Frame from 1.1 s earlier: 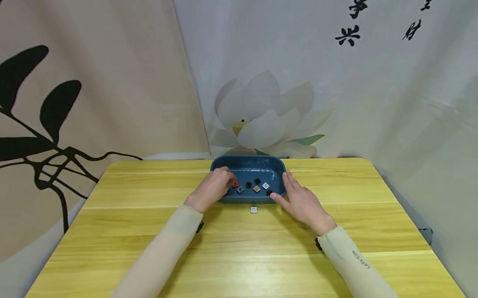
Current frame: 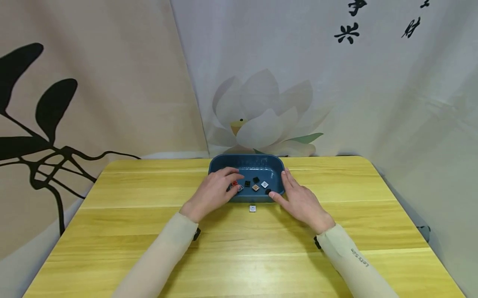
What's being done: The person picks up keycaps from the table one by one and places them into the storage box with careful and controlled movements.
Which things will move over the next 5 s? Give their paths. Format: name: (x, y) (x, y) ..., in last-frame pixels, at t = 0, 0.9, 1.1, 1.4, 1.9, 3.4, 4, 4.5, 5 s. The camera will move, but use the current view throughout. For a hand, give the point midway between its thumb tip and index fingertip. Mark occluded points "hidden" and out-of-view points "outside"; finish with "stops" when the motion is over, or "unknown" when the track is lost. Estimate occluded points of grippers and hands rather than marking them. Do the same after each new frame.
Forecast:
white keycap: (252, 209) (252, 209) (252, 209) hidden hidden hidden (242, 205) (242, 186) hidden
left hand: (237, 183) (250, 215) (252, 221) (255, 226) (253, 219) (241, 219) (239, 206) (240, 187) (241, 178)

